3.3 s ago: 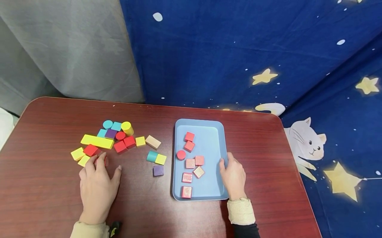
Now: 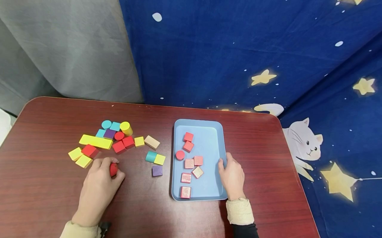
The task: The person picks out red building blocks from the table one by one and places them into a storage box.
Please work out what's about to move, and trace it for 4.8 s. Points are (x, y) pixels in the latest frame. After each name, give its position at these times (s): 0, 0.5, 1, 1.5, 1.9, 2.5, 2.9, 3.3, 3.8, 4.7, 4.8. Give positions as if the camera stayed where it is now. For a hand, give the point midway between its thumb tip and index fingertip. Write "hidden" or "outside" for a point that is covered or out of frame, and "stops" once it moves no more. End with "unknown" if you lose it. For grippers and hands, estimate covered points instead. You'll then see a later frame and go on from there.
red cylinder block: (113, 169) (126, 169) (148, 170) (171, 172) (179, 170) hidden hidden hidden (181, 164) stops
left hand: (113, 170) (126, 168) (149, 172) (171, 172) (178, 171) (177, 169) (178, 168) (178, 168) (180, 167) stops

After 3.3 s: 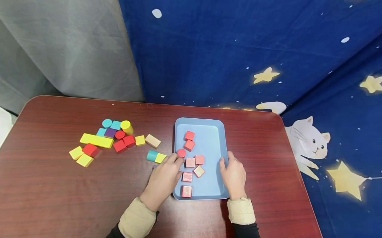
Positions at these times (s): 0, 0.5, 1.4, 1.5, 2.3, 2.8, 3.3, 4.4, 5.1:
left hand: (179, 168) (181, 166) (181, 164) (181, 164) (177, 168) (150, 166) (116, 157) (86, 152) (91, 149)

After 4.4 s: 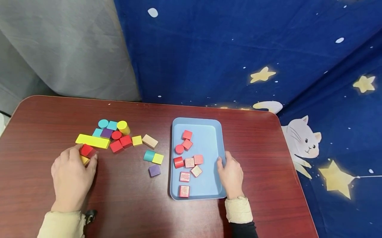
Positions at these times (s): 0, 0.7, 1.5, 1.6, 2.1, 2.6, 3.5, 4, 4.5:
red cube block: (87, 151) (91, 152) (96, 153) (96, 155) (106, 155) (136, 158) (179, 157) (188, 154) (188, 152)
left hand: (82, 153) (87, 150) (94, 154) (95, 154) (107, 154) (136, 159) (179, 159) (187, 155) (188, 154)

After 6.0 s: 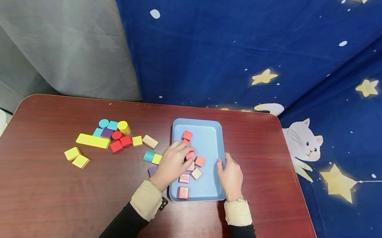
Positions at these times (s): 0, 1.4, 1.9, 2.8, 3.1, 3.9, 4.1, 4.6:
red cube block: (116, 146) (116, 146) (116, 146) (117, 148) (120, 150) (120, 153) (121, 155) (143, 164)
left hand: (191, 155) (135, 154) (113, 148) (114, 148) (118, 151) (120, 153) (120, 154) (145, 164)

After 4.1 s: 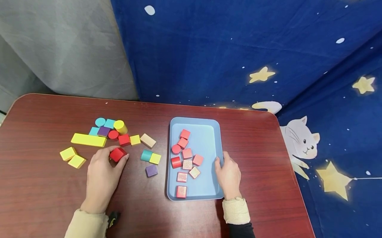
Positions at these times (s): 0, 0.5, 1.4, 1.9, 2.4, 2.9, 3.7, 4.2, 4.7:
red cube block: (118, 155) (140, 163) (190, 183) (191, 186) (191, 180) (190, 172) stops
left hand: (117, 154) (142, 164) (190, 184) (190, 185) (188, 180) (188, 173) (191, 171) (168, 163) (137, 153)

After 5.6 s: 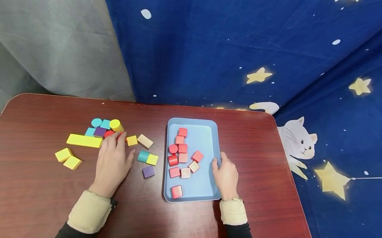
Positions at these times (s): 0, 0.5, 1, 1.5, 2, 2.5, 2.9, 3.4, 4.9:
red cube block: hidden hidden (125, 150) (127, 151) (127, 153) (153, 165) (172, 177) (185, 183) (187, 174)
left hand: (125, 144) (122, 144) (121, 151) (122, 152) (127, 153) (154, 166) (171, 180) (186, 183) (187, 173)

